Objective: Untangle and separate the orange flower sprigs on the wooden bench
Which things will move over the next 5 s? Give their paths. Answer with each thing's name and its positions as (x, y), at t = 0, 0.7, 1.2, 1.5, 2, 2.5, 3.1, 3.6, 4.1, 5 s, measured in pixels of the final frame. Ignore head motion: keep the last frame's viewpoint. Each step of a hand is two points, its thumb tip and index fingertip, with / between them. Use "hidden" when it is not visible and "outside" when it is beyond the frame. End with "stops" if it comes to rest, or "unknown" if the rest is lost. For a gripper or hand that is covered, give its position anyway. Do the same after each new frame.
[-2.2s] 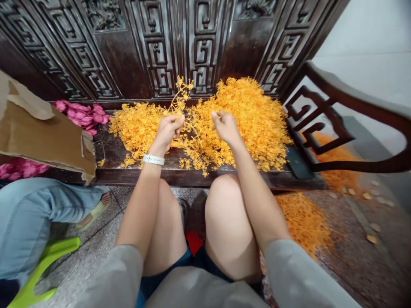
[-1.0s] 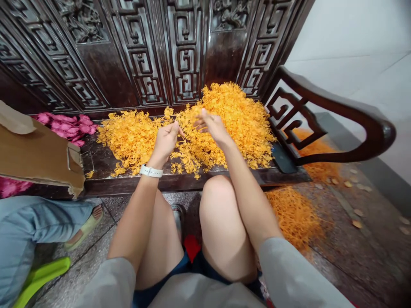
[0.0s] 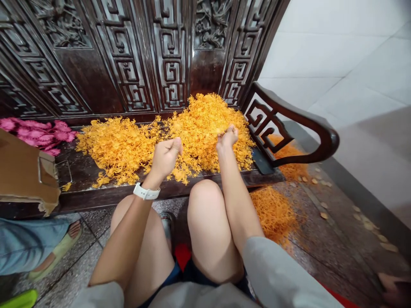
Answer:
orange flower sprig: (178, 145) (166, 144) (171, 146) (169, 145) (145, 119) (138, 123) (142, 124) (146, 120) (152, 123) (167, 114)
left hand: (184, 134)/(181, 154) (165, 129)/(163, 147) (172, 140)/(166, 151) (173, 136)/(167, 150) (149, 117)/(161, 126) (151, 122)/(151, 113) (173, 135)/(146, 109) (172, 132)/(155, 112) (165, 128)/(159, 120) (185, 135)/(175, 121)
right hand: (229, 123)/(227, 124) (203, 115)/(202, 119) (180, 125)/(181, 124) (237, 104)/(227, 103) (173, 133)/(172, 135) (174, 132)/(170, 133) (177, 123)/(173, 123) (179, 120)/(179, 119) (184, 117)/(187, 116) (167, 120)/(167, 126)

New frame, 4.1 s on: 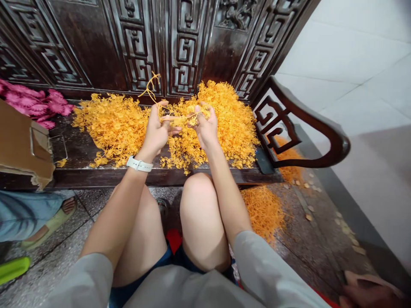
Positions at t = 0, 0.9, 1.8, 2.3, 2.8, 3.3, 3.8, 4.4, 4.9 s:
orange flower sprig: (161, 106) (180, 97) (202, 129) (221, 145) (246, 153) (233, 123) (222, 103) (190, 105) (192, 93)
left hand: (175, 113)/(168, 103) (195, 124)/(186, 107) (190, 140)/(201, 125) (201, 150)/(211, 149) (210, 139)/(218, 138) (239, 125)/(230, 128) (232, 115)/(230, 112) (211, 108)/(210, 112) (225, 127)/(220, 129)
right hand: (197, 103)/(199, 103) (180, 104)/(177, 111) (218, 102)/(213, 123) unknown

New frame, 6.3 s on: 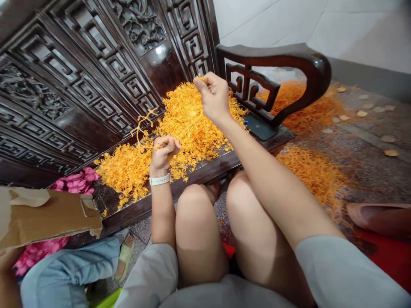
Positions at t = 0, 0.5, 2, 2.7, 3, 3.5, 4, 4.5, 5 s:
orange flower sprig: (143, 137) (128, 140) hidden hidden (129, 132) (129, 129) (122, 132) (132, 127) (131, 132)
left hand: (174, 137)/(178, 148) (136, 148)/(137, 155) unknown
right hand: (192, 74)/(197, 92) (196, 104)/(209, 113) (139, 116)/(155, 123) (159, 97)/(161, 106) (156, 118)/(167, 132) (148, 144)/(159, 148) (144, 134)/(162, 145) (155, 117)/(166, 134) (186, 127)/(193, 128)

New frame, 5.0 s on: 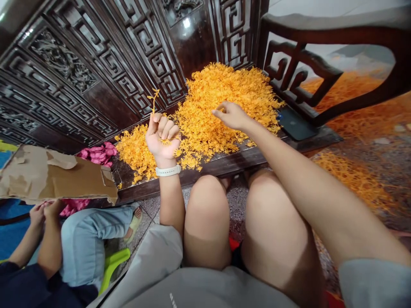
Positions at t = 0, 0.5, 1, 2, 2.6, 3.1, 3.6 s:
orange flower sprig: (155, 111) (160, 124) (169, 117) (184, 121) (197, 126) (176, 126) (169, 122)
left hand: (150, 113)/(157, 123) (148, 110)/(162, 122) (177, 116)/(170, 111) (210, 109)/(204, 114) (202, 113)/(202, 117) (183, 119)/(181, 123) (186, 116)/(191, 119)
right hand: (211, 113)/(217, 115) (185, 110)/(192, 117) (196, 102)/(199, 108) (202, 102)/(211, 114) (200, 100)/(205, 113) (234, 59)/(236, 85) (229, 80)/(227, 89)

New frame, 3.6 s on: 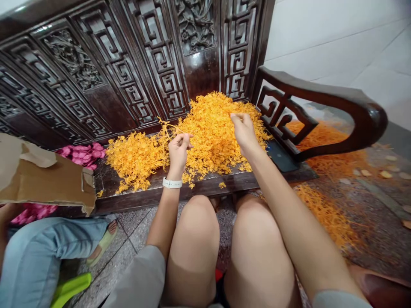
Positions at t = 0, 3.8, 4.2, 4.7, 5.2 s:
small orange floret: hidden (285, 234) (254, 123) hidden hidden
left hand: (188, 133)/(192, 137) (195, 186)/(189, 180) (194, 183)/(188, 180) (190, 179)/(192, 179) (158, 144)/(159, 143)
right hand: (231, 110)/(228, 116) (290, 224)/(295, 232) (269, 140)/(265, 141) (221, 193)/(217, 189) (219, 178)/(217, 174)

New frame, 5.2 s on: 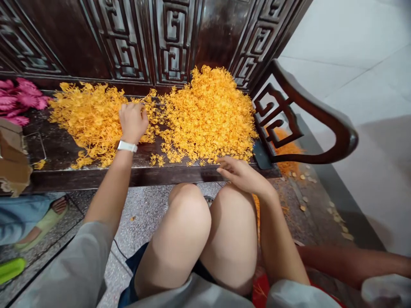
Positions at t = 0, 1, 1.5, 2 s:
right hand: (218, 169)/(213, 163) (162, 143)/(160, 145) (152, 143)/(142, 121) (137, 153)/(133, 135)

